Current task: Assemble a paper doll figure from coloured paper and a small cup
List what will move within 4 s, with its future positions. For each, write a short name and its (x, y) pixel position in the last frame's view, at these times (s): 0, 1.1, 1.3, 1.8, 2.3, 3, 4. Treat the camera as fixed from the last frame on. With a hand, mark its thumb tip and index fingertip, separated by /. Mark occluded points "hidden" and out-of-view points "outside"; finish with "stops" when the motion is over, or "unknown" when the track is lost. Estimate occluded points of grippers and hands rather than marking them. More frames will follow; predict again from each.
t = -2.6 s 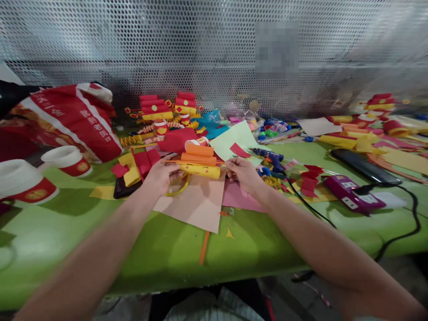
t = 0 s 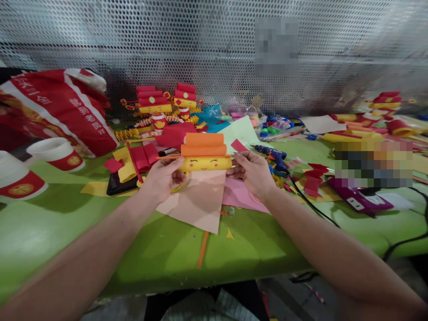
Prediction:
yellow and orange rolled-paper doll head: (204, 152) (199, 151) (172, 134) (168, 130) (186, 144) (194, 148) (202, 149)
thin orange paper stick: (203, 157) (205, 153) (217, 141) (202, 165) stops
blue hot glue gun: (272, 155) (272, 155) (272, 155) (272, 155) (271, 157) hidden (211, 167)
left hand: (185, 160)/(184, 164) (183, 162)/(180, 161) (159, 152)/(154, 149) (155, 149)/(150, 146) (170, 157)/(168, 155) (177, 160)/(174, 159) (185, 162)/(183, 161)
right hand: (232, 155)/(237, 157) (244, 146)/(245, 152) (253, 143)/(256, 149) (264, 148)/(264, 144) (271, 160)/(280, 159) (240, 161)/(243, 162) (217, 183)/(219, 179)

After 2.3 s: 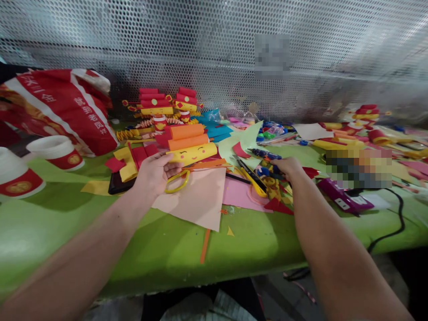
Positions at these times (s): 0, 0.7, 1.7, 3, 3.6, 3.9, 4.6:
yellow and orange rolled-paper doll head: (189, 145) (197, 149) (205, 150) (203, 149) (199, 147) (198, 146) (196, 145)
blue hot glue gun: (270, 159) (248, 146) (225, 166) (228, 166) (234, 161) (237, 159) (241, 155)
left hand: (174, 157)/(172, 155) (181, 161)/(178, 159) (189, 162)/(187, 162) (187, 162)/(185, 161) (183, 159)/(181, 157) (182, 160)/(179, 157) (181, 158)/(176, 155)
right hand: (267, 163)/(275, 162) (241, 162)/(244, 164) (219, 182)/(221, 179) (222, 179)/(221, 169) (227, 173)/(227, 167) (229, 171)/(229, 165) (234, 165)/(232, 165)

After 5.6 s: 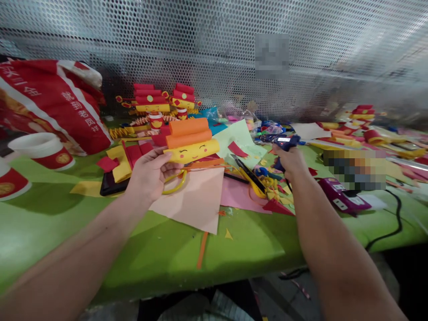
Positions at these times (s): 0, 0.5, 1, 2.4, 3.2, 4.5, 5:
yellow and orange rolled-paper doll head: (191, 141) (192, 143) (191, 142) (206, 152) stops
thin orange paper stick: (202, 166) (202, 166) (203, 166) (210, 157) stops
blue hot glue gun: (281, 143) (267, 158) stops
left hand: (173, 156)/(168, 154) (174, 157)/(171, 155) (172, 156)/(169, 154) (185, 166)/(186, 163) (184, 165)/(185, 162) (187, 165)/(185, 162) (188, 165)/(186, 161)
right hand: (270, 146)/(273, 149) (267, 157)/(273, 165) (227, 167)/(224, 168) (241, 157)/(240, 154) stops

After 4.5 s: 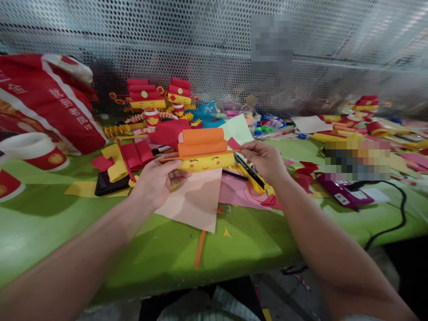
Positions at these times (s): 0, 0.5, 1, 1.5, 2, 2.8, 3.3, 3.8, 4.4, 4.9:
right hand: (239, 152)/(239, 152) (239, 152)/(238, 152) (238, 153)/(238, 152) (232, 151)/(232, 146) (228, 155)/(231, 147) (228, 156)/(233, 144) (232, 154)/(235, 145) (231, 155)/(237, 145) (230, 154)/(235, 144) (232, 157)/(236, 145)

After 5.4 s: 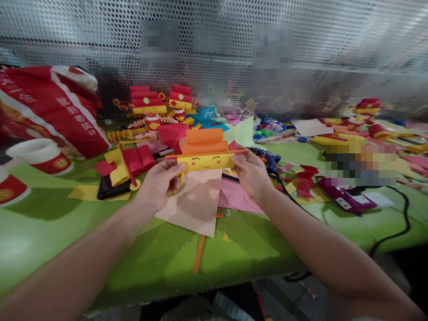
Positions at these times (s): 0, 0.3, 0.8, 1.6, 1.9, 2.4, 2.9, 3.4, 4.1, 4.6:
yellow and orange rolled-paper doll head: (204, 149) (198, 149) (161, 124) (164, 119) (145, 119) (152, 126) (137, 114) (189, 138) (192, 139) (195, 142)
thin orange paper stick: (205, 154) (199, 153) (162, 130) (166, 126) (148, 122) (155, 129) (141, 117) (190, 144) (193, 146) (194, 146)
small red and white paper cup: (189, 142) (189, 142) (189, 142) (189, 142) (185, 146) (189, 154) (193, 164) (199, 177) stops
left hand: (186, 167)/(179, 168) (182, 163)/(179, 167) (150, 144)/(146, 147) (158, 149)/(157, 145) (148, 143)/(147, 143) (151, 147)/(150, 145) (141, 141)/(139, 140) (178, 162)/(181, 155) (182, 165)/(184, 159) (180, 164)/(178, 153)
right hand: (232, 157)/(238, 147) (232, 158)/(236, 147) (230, 159)/(230, 157) (207, 125)/(207, 132) (190, 139)/(195, 144) unknown

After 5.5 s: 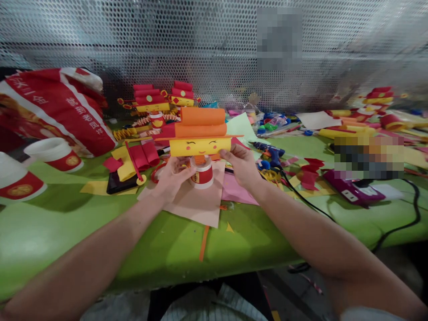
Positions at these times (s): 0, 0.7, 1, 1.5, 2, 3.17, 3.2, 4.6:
left hand: (196, 169)/(189, 159) (213, 173)/(196, 163) (211, 173)/(201, 161) (209, 176)/(194, 161) (192, 164)/(174, 147) (181, 154)/(178, 153) (182, 154)/(178, 154) (192, 161)/(187, 150)
right hand: (221, 151)/(221, 152) (218, 153)/(220, 155) (219, 153)/(221, 155) (220, 154)/(222, 156) (225, 153)/(227, 157) (205, 175)/(206, 160) (203, 177)/(206, 160) (218, 154)/(216, 149)

